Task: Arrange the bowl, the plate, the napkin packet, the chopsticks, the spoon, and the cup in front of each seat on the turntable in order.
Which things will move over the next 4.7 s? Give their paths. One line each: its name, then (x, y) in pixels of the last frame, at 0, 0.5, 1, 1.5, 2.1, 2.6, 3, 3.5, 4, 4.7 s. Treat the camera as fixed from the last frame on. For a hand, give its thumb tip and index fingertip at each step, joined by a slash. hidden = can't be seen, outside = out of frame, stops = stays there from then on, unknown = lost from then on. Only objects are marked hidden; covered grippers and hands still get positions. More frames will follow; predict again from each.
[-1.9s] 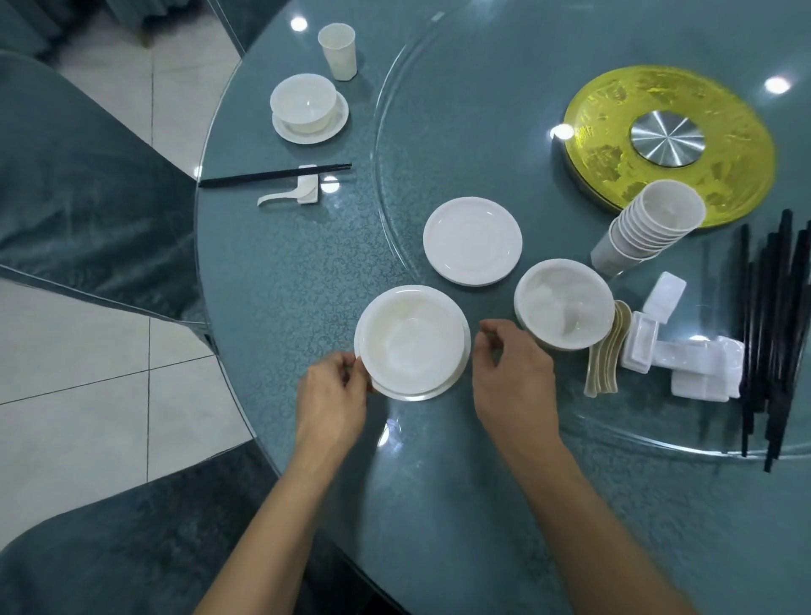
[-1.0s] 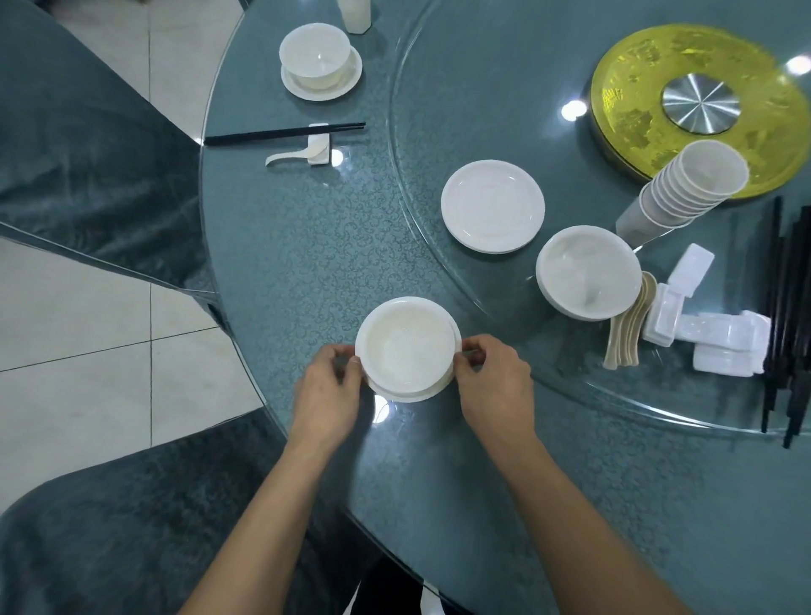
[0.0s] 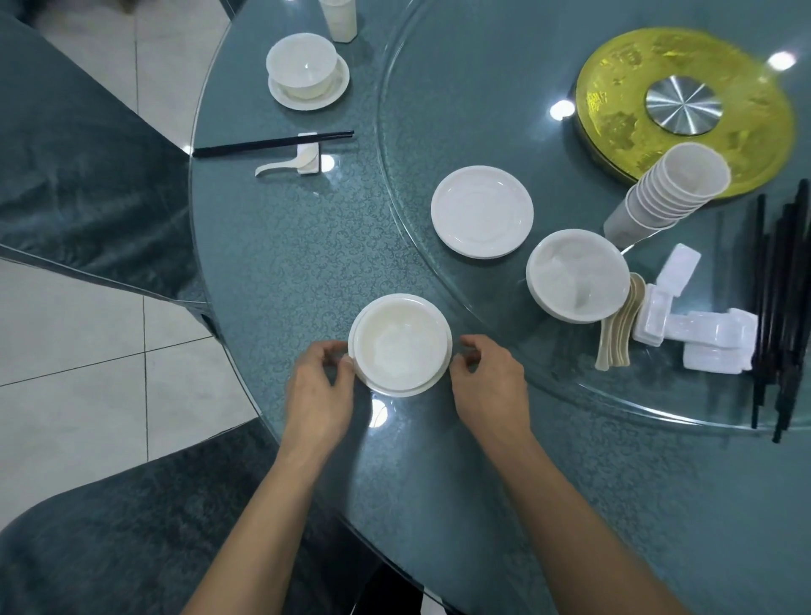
small white rectangular chopstick rest: (654, 313) (654, 313) (654, 313) (654, 313) (654, 313) (655, 313) (661, 315) (633, 342) (620, 363) (546, 386)
left hand: (345, 356)/(348, 347) (401, 337)/(410, 333) (519, 355)/(526, 353) (617, 369)/(622, 376) (632, 354)/(637, 363) (616, 353)/(625, 361) (614, 354)/(624, 360) (634, 365)/(652, 356) (611, 368)/(647, 378) (535, 387)/(537, 376)
right hand: (464, 357)/(464, 338) (507, 346)/(504, 335) (608, 378)/(605, 371) (685, 382)/(681, 382) (656, 327)/(677, 341) (657, 335)/(675, 340) (674, 338)/(682, 340) (654, 377)/(668, 367) (652, 386)/(652, 376) (593, 393)/(595, 391)

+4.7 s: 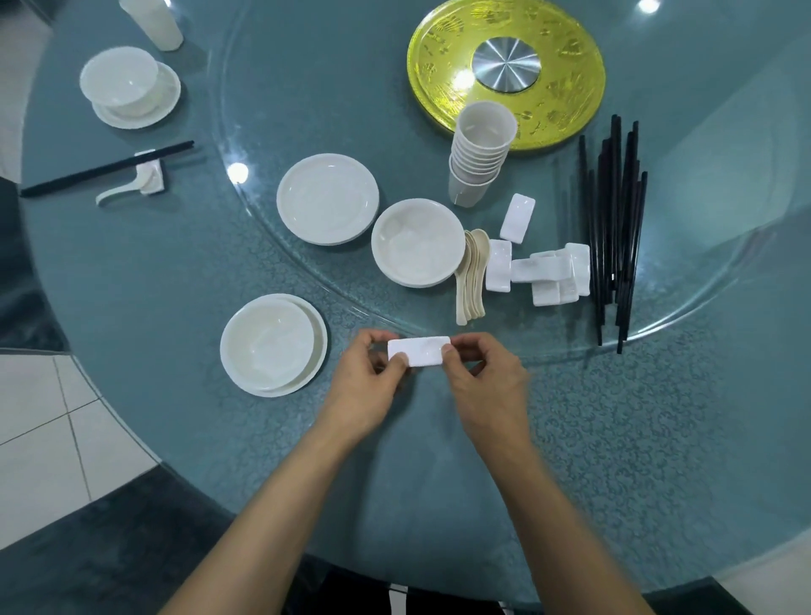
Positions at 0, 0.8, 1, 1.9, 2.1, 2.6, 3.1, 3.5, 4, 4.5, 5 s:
small white rectangular chopstick rest: (419, 351) (373, 389) (366, 383) (359, 374) (361, 373) (360, 373) stops
left hand: (397, 355)/(396, 344) (350, 385)/(349, 374) (342, 373)/(341, 364) (329, 373)/(337, 353) (330, 374)/(339, 353) (335, 372)/(347, 352) (414, 358)/(427, 348) (505, 353)/(522, 346) (575, 332)/(583, 318) (587, 319)/(597, 311) (580, 317)/(590, 309)
right hand: (447, 347)/(448, 345) (397, 392)/(399, 392) (390, 384)/(393, 385) (385, 377)/(387, 381) (389, 377)/(389, 382) (396, 377)/(401, 379) (483, 362)/(486, 367) (569, 357)/(572, 362) (632, 317)/(630, 325) (635, 292)/(639, 302) (616, 301)/(616, 320)

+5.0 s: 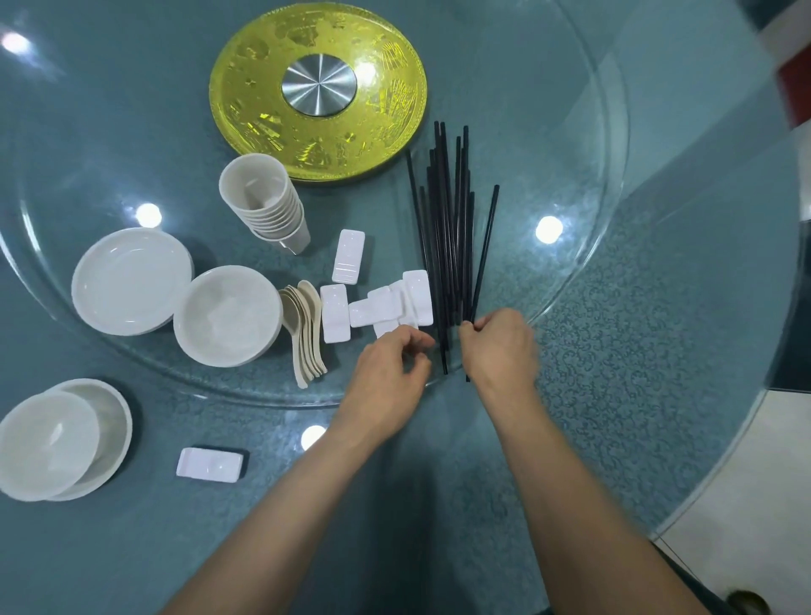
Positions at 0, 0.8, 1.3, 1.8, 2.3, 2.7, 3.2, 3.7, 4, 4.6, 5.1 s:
pair of black chopsticks: (479, 281) (468, 301) (399, 321) (329, 341) (334, 389) (343, 439) (306, 493) (245, 534) (212, 539) (191, 537) (179, 526)
left hand: (420, 355)/(431, 343) (427, 378)/(439, 365) (388, 409)/(390, 398) (345, 434)/(337, 416) (289, 467)/(301, 442) (227, 481)/(255, 468) (194, 486)/(214, 482) (184, 515)/(192, 505) (168, 528)/(187, 507) (169, 510)/(186, 487) (164, 506)/(180, 480)
right hand: (464, 321)/(469, 341) (443, 346)/(447, 356) (395, 375)/(396, 376) (347, 403)/(344, 399) (335, 422)/(345, 403) (306, 464)/(295, 438) (263, 497)/(258, 489) (220, 499)/(212, 501) (201, 491)/(197, 490) (197, 499)/(202, 485) (193, 494)/(191, 488)

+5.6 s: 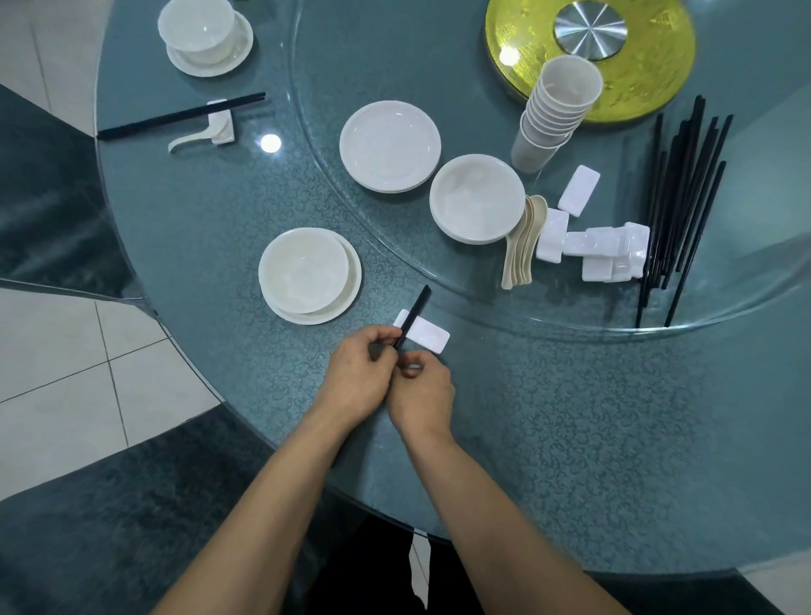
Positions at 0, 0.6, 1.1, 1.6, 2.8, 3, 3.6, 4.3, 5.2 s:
pair of black chopsticks: (381, 374) (424, 292) stops
white soup spoon: hidden (515, 241) (515, 241) (512, 242) (489, 277) (478, 288) (448, 327) (426, 350) (426, 349)
left hand: (387, 354)/(401, 334) (419, 327)/(438, 319) (464, 307)/(482, 295) (467, 305)/(485, 291) (472, 302)/(477, 301) (461, 310)/(462, 310) (430, 355)/(434, 348) (410, 374)/(413, 374) (410, 357)/(415, 357)
right hand: (396, 360)/(396, 360) (465, 330)/(465, 327) (519, 290)/(523, 294) (507, 279)/(510, 291) (474, 323)/(474, 328) (456, 341)/(453, 341) (443, 342)/(442, 348) (420, 372)/(420, 379) (439, 353)/(439, 362)

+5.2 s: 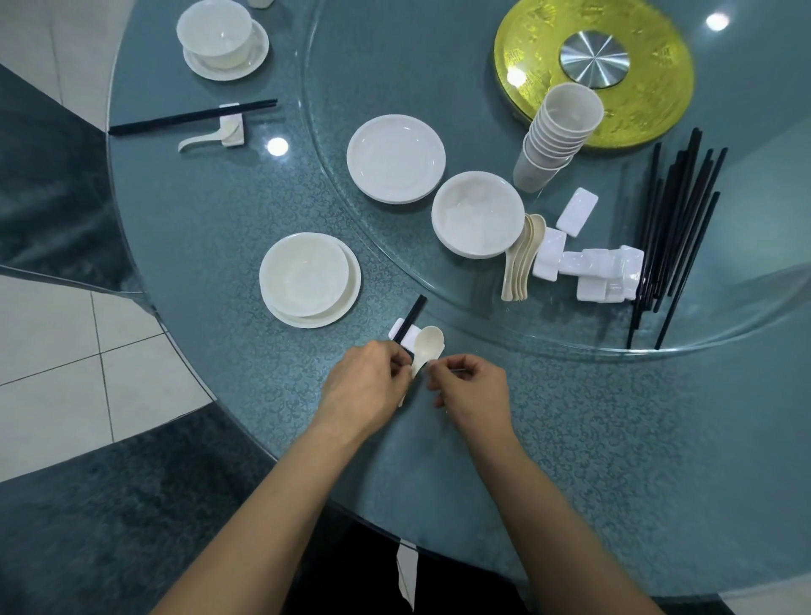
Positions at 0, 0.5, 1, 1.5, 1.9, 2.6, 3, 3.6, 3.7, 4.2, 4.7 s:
white cup: (572, 114) (572, 114) (572, 114) (572, 114) (570, 114) (577, 109) (596, 87) (569, 80) (544, 86) (425, 108) (317, 133)
left hand: (405, 366)/(410, 366) (462, 304)/(466, 304) (531, 198)/(529, 200) (570, 151)/(526, 104) (571, 142)/(554, 91) (587, 134)/(562, 100) (600, 119)/(570, 95) (556, 121)/(540, 71) (535, 127)/(518, 77) (426, 131)/(397, 99) (296, 171)/(280, 137)
right hand: (434, 363)/(434, 372) (494, 289)/(496, 296) (574, 188)/(577, 196) (569, 127)/(612, 106) (549, 122)/(595, 88) (558, 102)/(599, 79) (571, 86)/(617, 55) (539, 80)/(596, 38) (519, 86)/(579, 47) (449, 87)/(439, 92) (342, 111)/(336, 119)

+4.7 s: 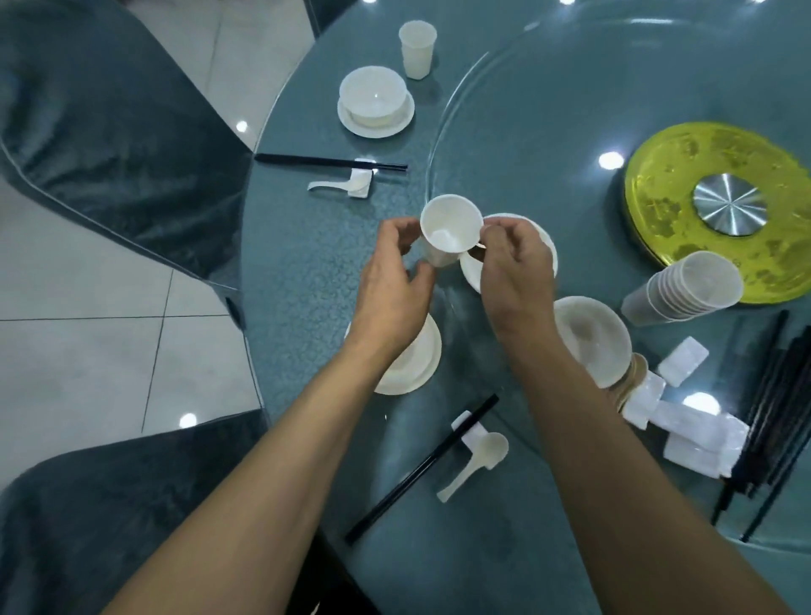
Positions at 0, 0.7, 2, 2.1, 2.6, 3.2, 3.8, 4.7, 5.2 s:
white cup: (450, 230) (395, 238) (381, 252) stops
left hand: (423, 262)/(418, 228) (359, 270)/(371, 235) (358, 287)/(355, 241) (361, 292)/(363, 244) (421, 335)/(434, 294) (457, 366)/(483, 333) (506, 431)/(530, 391) (598, 539)/(625, 492) (629, 568)/(651, 515)
right hand: (486, 227)/(476, 228) (426, 236)/(413, 240) (445, 289)/(443, 273) (453, 301)/(451, 285) (477, 361)/(485, 337) (484, 393)/(491, 364) (536, 452)/(545, 425) (637, 552)/(684, 514) (674, 573)/(734, 538)

